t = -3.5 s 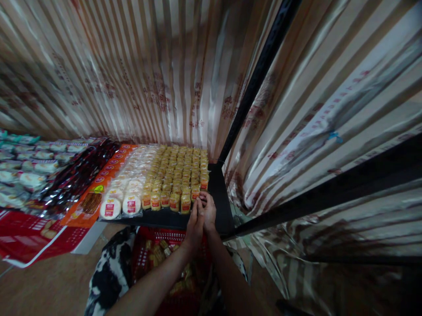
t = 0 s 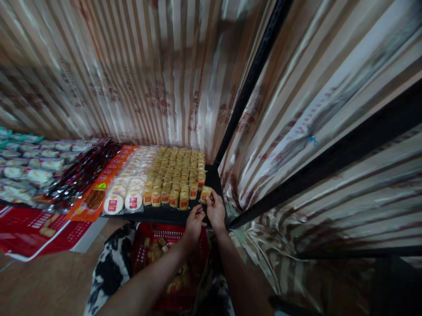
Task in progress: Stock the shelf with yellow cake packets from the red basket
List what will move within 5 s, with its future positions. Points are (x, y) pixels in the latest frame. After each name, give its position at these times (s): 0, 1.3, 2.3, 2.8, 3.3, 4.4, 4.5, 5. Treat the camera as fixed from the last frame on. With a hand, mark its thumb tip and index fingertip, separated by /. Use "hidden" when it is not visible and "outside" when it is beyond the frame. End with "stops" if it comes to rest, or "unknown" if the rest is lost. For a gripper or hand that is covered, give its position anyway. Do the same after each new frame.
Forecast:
yellow cake packet: hidden hidden hidden hidden hidden (205, 208) (205, 203) (202, 193)
left hand: (203, 212)/(202, 206) (202, 202)/(203, 196) unknown
right hand: (208, 197)/(210, 190) (206, 197)/(207, 189) (185, 249)/(182, 252) unknown

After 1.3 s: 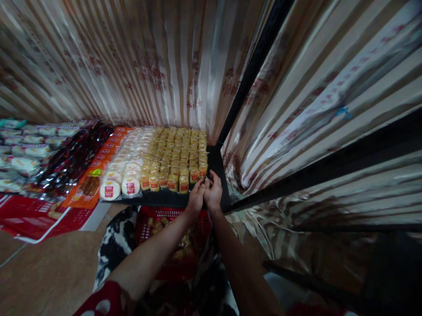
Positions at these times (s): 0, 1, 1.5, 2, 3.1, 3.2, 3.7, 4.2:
yellow cake packet: hidden hidden hidden hidden (207, 193) (207, 187) (203, 177) (203, 176)
right hand: (208, 181)/(210, 172) (187, 229)/(185, 232) unknown

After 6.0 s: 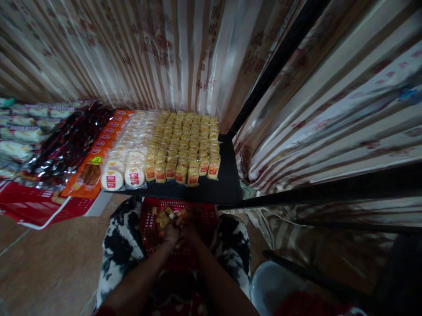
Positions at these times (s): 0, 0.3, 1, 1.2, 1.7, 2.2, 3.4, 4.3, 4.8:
yellow cake packet: hidden (179, 218) (197, 208) (204, 199) (206, 176) (204, 175) stops
left hand: (182, 227)/(181, 222) (176, 223)/(178, 218) (194, 221)/(192, 209) (202, 212)/(198, 203) (205, 201)/(207, 191) (202, 196)/(200, 182) (196, 210)/(201, 210) unknown

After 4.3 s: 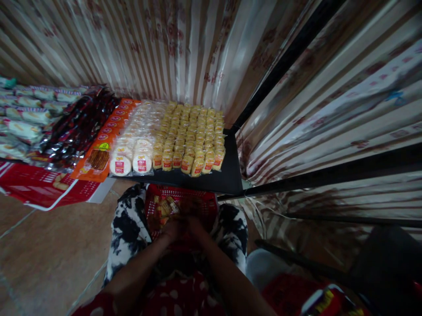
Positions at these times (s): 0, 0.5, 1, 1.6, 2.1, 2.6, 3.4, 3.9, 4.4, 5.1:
yellow cake packet: hidden (189, 207) (208, 197) (222, 167) (219, 165) stops
right hand: (185, 223)/(181, 220) (195, 208)/(193, 201) (211, 202)/(209, 196) (224, 171)/(225, 165) (222, 170)/(223, 161) (232, 165)/(228, 159) (238, 150)/(222, 146) (237, 142)/(223, 139) (238, 138)/(225, 134) (239, 130)/(224, 128)

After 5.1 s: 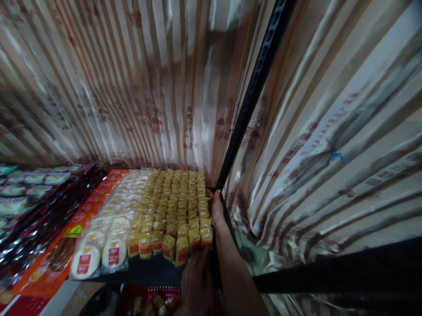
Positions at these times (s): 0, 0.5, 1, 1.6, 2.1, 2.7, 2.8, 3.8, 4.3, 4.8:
left hand: (202, 271)/(208, 247) (204, 271)/(208, 247) (204, 270)/(209, 247) (203, 271)/(207, 250) (200, 276)/(199, 247) (183, 277)/(184, 250) (184, 276)/(185, 249) (175, 266)/(174, 249) (177, 253)/(177, 252) (178, 252)/(178, 249)
right hand: (219, 191)/(205, 189) (220, 185)/(205, 184) (214, 181)/(202, 182) (224, 246)/(217, 239) (212, 258)/(207, 246) (212, 260)/(205, 247) (212, 260)/(205, 247) (207, 257)/(204, 247) stops

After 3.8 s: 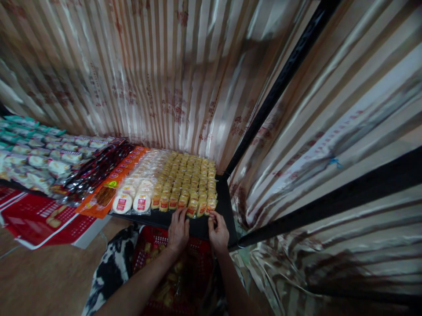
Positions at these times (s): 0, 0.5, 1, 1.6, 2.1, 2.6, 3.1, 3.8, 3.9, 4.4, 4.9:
left hand: (187, 219)/(187, 209) (189, 211)/(189, 211) (190, 211)/(189, 209) (171, 218)/(174, 209) (165, 216)/(168, 204) (160, 215)/(162, 202) (161, 211)/(162, 199) (166, 214)/(167, 203) (165, 214)/(167, 202) (174, 227)/(180, 216) (188, 231)/(195, 220)
right hand: (211, 218)/(209, 213) (210, 218)/(208, 212) (211, 218)/(210, 212) (183, 226)/(179, 215) (170, 217)/(171, 203) (167, 218)/(170, 204) (170, 218)/(171, 204) (172, 222)/(172, 207) (177, 223)/(177, 207) (181, 225)/(181, 209) (191, 226)/(189, 209)

